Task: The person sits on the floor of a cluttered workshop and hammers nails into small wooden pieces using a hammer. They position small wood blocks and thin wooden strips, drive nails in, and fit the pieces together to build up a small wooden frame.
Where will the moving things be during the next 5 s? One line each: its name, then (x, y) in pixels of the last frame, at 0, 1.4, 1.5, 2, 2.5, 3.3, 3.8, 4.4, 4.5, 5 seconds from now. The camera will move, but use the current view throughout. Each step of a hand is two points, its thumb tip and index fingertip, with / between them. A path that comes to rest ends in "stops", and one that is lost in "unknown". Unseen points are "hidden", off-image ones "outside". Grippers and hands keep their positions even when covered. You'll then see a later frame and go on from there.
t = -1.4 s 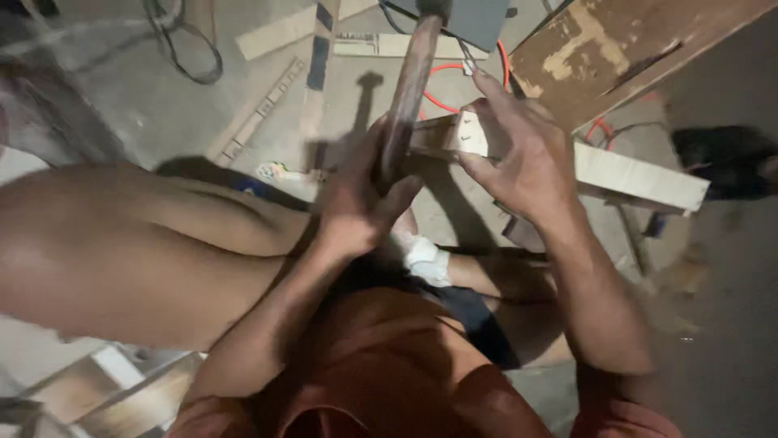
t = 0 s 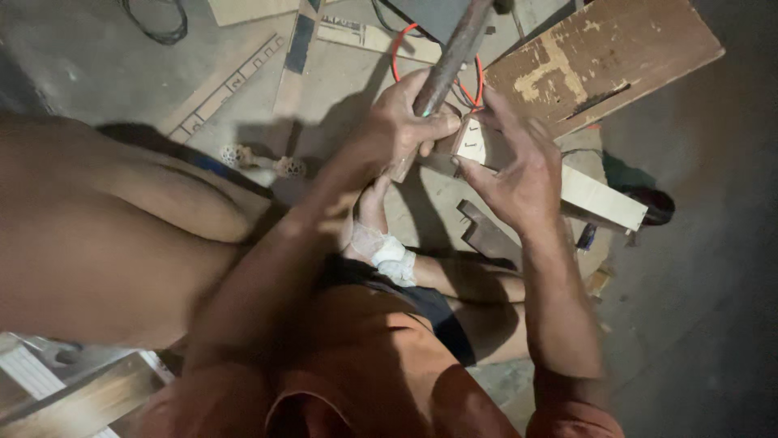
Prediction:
hammer with wooden handle: (447, 67) (384, 69) (383, 100) (284, 58) (409, 167) (387, 161) (429, 60) (458, 71) (456, 72) (460, 78)
wooden frame with pale plywood strip: (562, 185) (568, 192) (561, 191) (566, 190) (570, 194) (567, 192) (562, 189) (543, 177) stops
left hand: (454, 122)/(453, 82) (349, 251)/(337, 151) (346, 248)/(335, 157) (367, 236)/(372, 158) (359, 227)/(360, 157) (332, 221)/(340, 159) (420, 149)/(413, 93) (453, 142)/(447, 93) (458, 137)/(455, 97) (462, 144)/(466, 92)
right hand: (461, 162)/(489, 86) (432, 166)/(498, 68) (428, 167)/(489, 74) (438, 166)/(490, 80) (442, 169)/(495, 81) (436, 165)/(490, 80) (453, 163)/(473, 107) (454, 153)/(474, 107) stops

